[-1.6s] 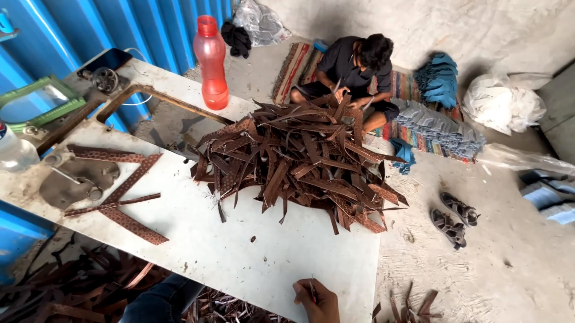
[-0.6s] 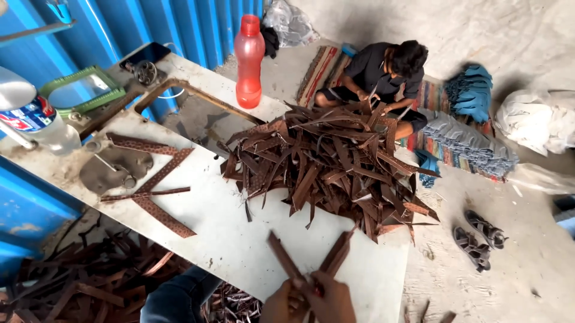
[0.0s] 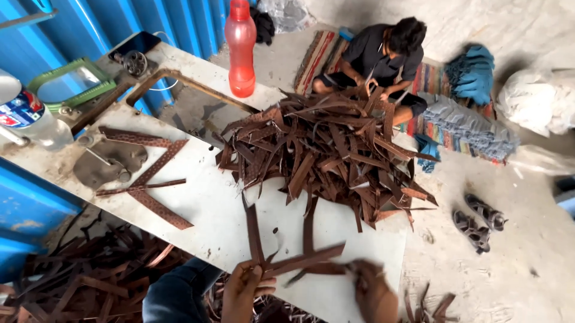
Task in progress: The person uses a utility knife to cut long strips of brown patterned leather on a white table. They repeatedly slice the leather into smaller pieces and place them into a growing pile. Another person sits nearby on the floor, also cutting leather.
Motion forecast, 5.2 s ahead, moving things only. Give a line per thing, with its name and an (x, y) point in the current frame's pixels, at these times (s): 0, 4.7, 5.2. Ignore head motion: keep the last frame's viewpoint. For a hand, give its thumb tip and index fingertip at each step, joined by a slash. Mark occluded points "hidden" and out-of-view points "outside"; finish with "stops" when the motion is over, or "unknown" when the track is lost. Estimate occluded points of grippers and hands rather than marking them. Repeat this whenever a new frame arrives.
brown V-shaped leather strap: (268, 266) (252, 269) (252, 269)
brown V-shaped leather strap: (313, 262) (325, 272) (325, 272)
right hand: (355, 286)/(349, 268) outside/(269, 316) outside/(269, 317)

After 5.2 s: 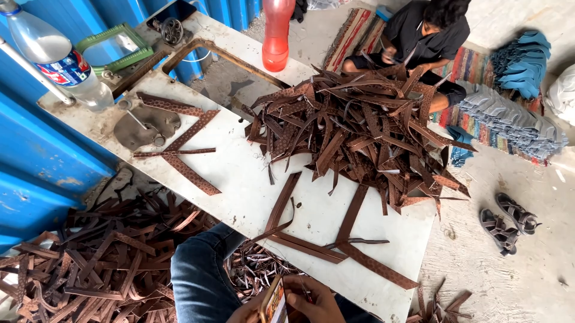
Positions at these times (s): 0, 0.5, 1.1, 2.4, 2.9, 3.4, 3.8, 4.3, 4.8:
brown V-shaped leather strap: (272, 234) (272, 234) (272, 234) (272, 234) (289, 234) (303, 234) (308, 233) stops
smartphone in a tan case: (273, 302) (289, 301) (277, 295) (292, 311) (299, 302) stops
small metal cutting tool: (305, 292) (334, 287) (368, 283) (365, 293) (364, 260) (325, 235) (323, 259) (314, 251) (316, 251)
thin leather strip: (287, 222) (287, 222) (287, 222) (287, 222) (298, 226) (311, 239) stops
right hand: (289, 297)/(284, 282) (319, 287)/(311, 279) (353, 277)/(346, 270) (350, 279)/(346, 276) (353, 256)/(358, 249) (326, 251)/(321, 230) (313, 260)/(313, 245) (313, 256)/(321, 253) (312, 256)/(325, 256)

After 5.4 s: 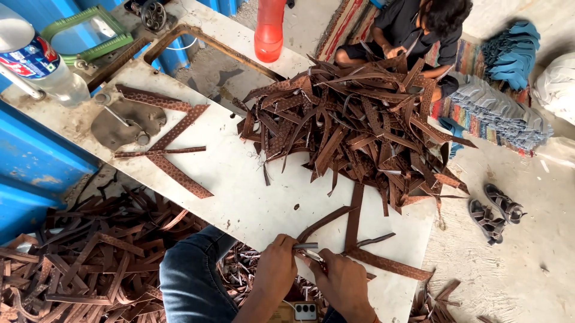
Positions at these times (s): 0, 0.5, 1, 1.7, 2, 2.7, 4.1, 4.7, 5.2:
brown V-shaped leather strap: (304, 237) (305, 236) (306, 237) (301, 236) (305, 236) (305, 236) (302, 237) (299, 241) (108, 250)
small metal cutting tool: (314, 257) (311, 255) (314, 258) (309, 253) (311, 255) (310, 254) (302, 252) (325, 263) (352, 267)
thin leather strip: (306, 246) (308, 245) (297, 235) (296, 235) (296, 235) (293, 233) (290, 235) (202, 245) hidden
left hand: (289, 258)/(293, 248) (292, 263)/(294, 250) (294, 245)/(287, 251) (292, 255)/(292, 253) (292, 245)/(289, 250) (290, 246)/(289, 250) (282, 248)/(279, 251) (184, 267)/(197, 263) (251, 260)/(253, 254)
right hand: (311, 263)/(324, 266) (310, 259)/(322, 262) (312, 259)/(320, 259) (311, 257)/(321, 261) (313, 260)/(319, 256) (308, 257)/(322, 260) (300, 257)/(314, 257) (307, 264)/(320, 248) (294, 260)/(286, 239)

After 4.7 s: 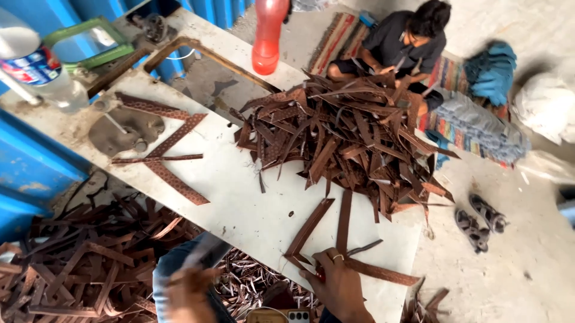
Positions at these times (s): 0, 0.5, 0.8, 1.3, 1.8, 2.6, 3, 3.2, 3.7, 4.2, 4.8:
brown V-shaped leather strap: (295, 249) (101, 259) hidden hidden hidden hidden hidden hidden hidden hidden hidden
brown V-shaped leather strap: (345, 256) (345, 256) (343, 266) (300, 252) (297, 249) (307, 244) (305, 249) stops
small metal cutting tool: (320, 270) (347, 275) (361, 278) (404, 290) (346, 265) (321, 243) (331, 263) (330, 264) (319, 265) stops
left hand: (180, 275)/(193, 271) (246, 270)/(248, 264) (276, 284)/(277, 281) (296, 264)/(303, 247) (291, 257)/(294, 247) (307, 265)/(302, 261) (300, 266)/(301, 256) (298, 265)/(301, 258) (299, 269)/(301, 256) (299, 260)/(299, 257) (297, 273)/(301, 261)
right hand: (303, 271)/(315, 256) (290, 267)/(283, 246) (356, 281)/(363, 267) (386, 279)/(387, 274) (336, 259)/(340, 252) (313, 244)/(324, 248) (316, 261)/(321, 262) (320, 267)/(332, 268) stops

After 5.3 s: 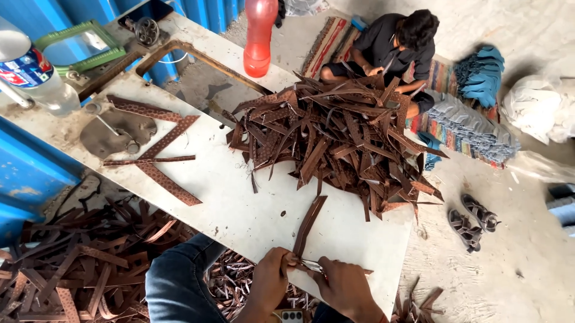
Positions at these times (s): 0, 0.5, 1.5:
left hand: (289, 256)/(291, 257) (287, 255)/(291, 259) (290, 271)/(289, 259)

